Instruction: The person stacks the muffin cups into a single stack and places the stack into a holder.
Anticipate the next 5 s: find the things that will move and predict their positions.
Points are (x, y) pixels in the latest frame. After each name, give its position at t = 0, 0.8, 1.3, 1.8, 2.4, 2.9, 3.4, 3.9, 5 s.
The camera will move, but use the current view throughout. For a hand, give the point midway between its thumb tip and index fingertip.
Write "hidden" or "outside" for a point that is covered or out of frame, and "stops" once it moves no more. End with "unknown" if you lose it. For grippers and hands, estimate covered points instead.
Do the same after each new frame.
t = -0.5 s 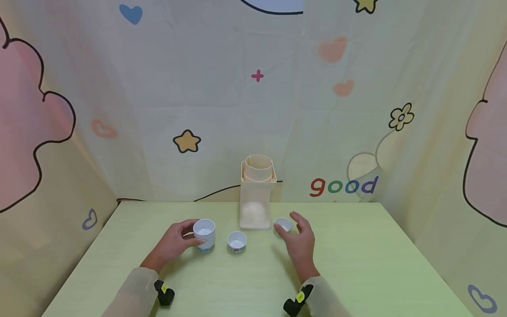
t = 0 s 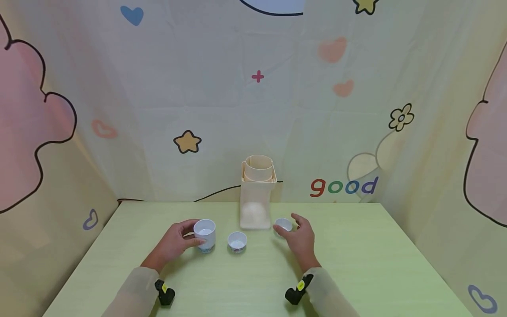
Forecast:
white muffin cup: (283, 227) (283, 227) (283, 227) (281, 229) (276, 231) (270, 231) (258, 228) (241, 226) (211, 219)
right hand: (284, 216) (282, 219) (283, 220) (281, 223) (274, 224) (267, 223) (257, 221) (242, 219) (216, 212)

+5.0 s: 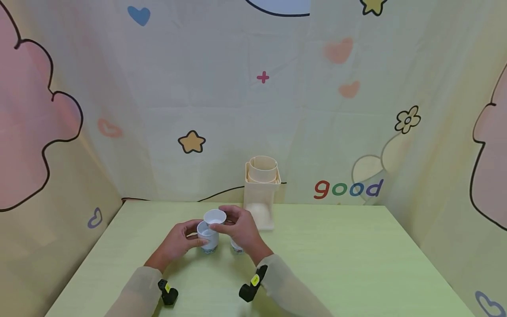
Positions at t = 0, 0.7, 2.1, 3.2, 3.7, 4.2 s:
white muffin cup: (215, 219) (209, 224) (208, 229) stops
right hand: (220, 212) (214, 216) (215, 223) (217, 221) (248, 225) (248, 235)

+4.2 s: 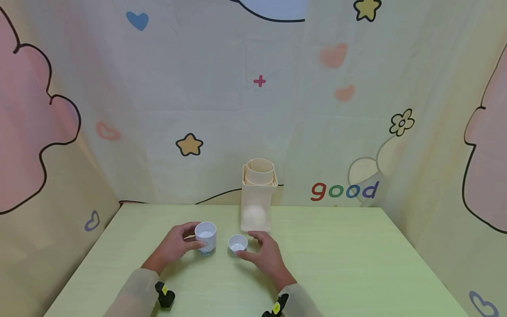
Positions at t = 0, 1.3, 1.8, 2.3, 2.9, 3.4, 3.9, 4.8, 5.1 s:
white muffin cup: (238, 245) (238, 246) (236, 247) (233, 241) (227, 231) (220, 223) (212, 222) (205, 229) (205, 230)
right hand: (246, 237) (241, 239) (238, 240) (236, 234) (229, 225) (223, 217) (217, 216) (211, 221) (211, 223)

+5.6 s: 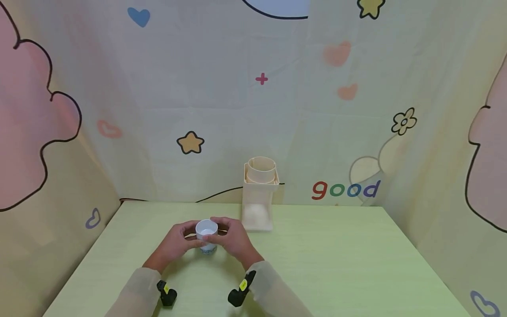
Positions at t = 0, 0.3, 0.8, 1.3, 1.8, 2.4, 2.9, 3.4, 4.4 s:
stack of white muffin cups: (207, 240) (207, 240) (208, 240) (209, 240) (211, 237) (218, 221) (226, 201) (233, 186) (255, 160)
white muffin cup: (207, 229) (207, 229) (208, 229) (209, 229) (211, 227) (219, 209) (227, 188) (234, 172) (256, 146)
left hand: (213, 226) (213, 226) (212, 227) (211, 225) (215, 222) (220, 206) (226, 186) (234, 172) (254, 147)
right hand: (212, 223) (213, 222) (216, 222) (217, 224) (220, 221) (226, 205) (233, 187) (241, 173) (262, 147)

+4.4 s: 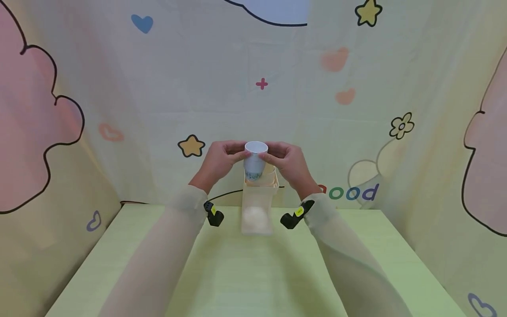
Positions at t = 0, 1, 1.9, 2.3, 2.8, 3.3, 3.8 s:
stack of white muffin cups: (255, 163) (265, 159) (263, 164) (262, 164) (261, 166) stops
white muffin cup: (256, 149) (265, 147) (263, 156) (262, 155) (261, 159) (261, 162) (262, 164)
left hand: (254, 150) (262, 148) (261, 156) (260, 156) (260, 160) stops
right hand: (262, 150) (271, 149) (268, 156) (268, 156) (268, 160) stops

